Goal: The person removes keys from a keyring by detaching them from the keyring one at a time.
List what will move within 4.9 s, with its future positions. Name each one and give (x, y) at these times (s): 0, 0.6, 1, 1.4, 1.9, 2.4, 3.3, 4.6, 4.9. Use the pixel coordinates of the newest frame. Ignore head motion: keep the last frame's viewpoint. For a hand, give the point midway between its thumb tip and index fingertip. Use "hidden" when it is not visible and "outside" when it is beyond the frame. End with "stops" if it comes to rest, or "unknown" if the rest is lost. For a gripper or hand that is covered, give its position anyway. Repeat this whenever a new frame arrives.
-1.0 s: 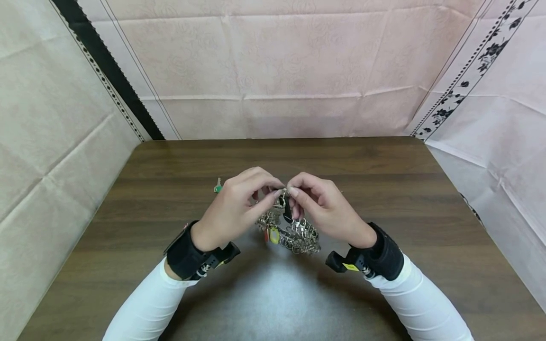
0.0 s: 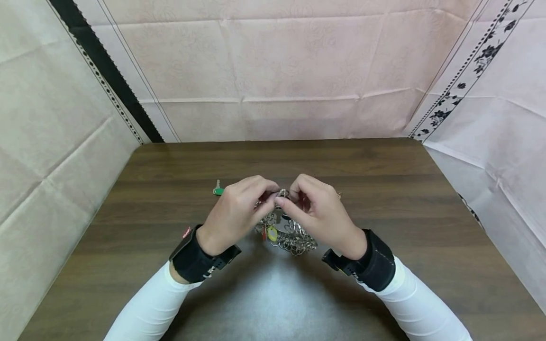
large metal keyring with many small rings and tagged keys: (288, 229) (284, 226) (284, 224) (283, 223) (285, 223) (283, 222) stops

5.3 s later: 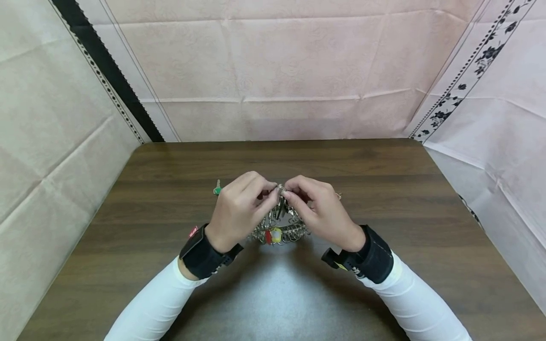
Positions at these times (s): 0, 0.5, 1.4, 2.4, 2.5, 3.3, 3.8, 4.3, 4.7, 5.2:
left hand: (272, 190) (273, 193) (267, 190) (267, 190) (268, 190) (269, 194) (266, 194) (266, 191) (264, 191) (261, 188)

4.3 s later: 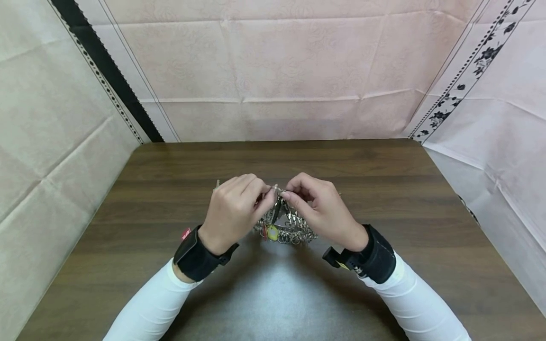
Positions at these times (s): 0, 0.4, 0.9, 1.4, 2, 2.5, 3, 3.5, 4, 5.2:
key with black tag: (277, 209) (272, 207) (265, 206) (278, 197) (307, 194) (320, 195) (325, 197) stops
right hand: (283, 197) (283, 198) (282, 200) (301, 185) (315, 184) (325, 187) (327, 189) (332, 191) (321, 185) (282, 198)

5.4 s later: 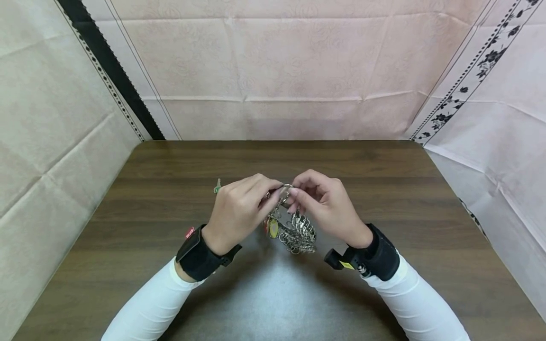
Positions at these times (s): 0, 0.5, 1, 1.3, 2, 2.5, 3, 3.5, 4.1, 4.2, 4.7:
large metal keyring with many small rings and tagged keys: (291, 225) (308, 213) (308, 207) (310, 206) (298, 212) (293, 215) (294, 218) (299, 212) stops
left hand: (278, 189) (284, 196) (286, 201) (286, 194) (287, 194) (286, 195) (289, 201) (285, 195) (283, 193) (282, 193) (281, 189)
right hand: (290, 193) (307, 179) (317, 170) (317, 170) (312, 174) (309, 178) (308, 180) (312, 175) stops

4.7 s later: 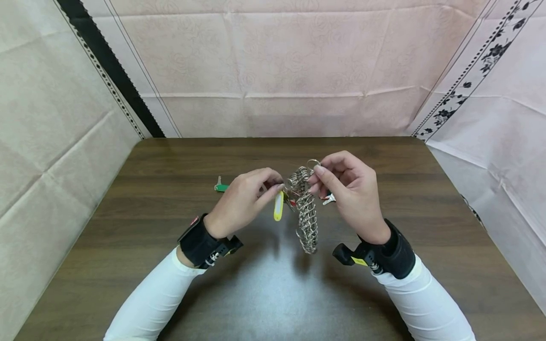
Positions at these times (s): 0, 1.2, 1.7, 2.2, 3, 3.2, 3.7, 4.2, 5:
large metal keyring with many small rings and tagged keys: (304, 209) (299, 212) (285, 212) (268, 215) (277, 222) (279, 224) (280, 227) (279, 222) (284, 220)
left hand: (281, 187) (274, 180) (273, 179) (271, 179) (278, 184) (282, 187) stops

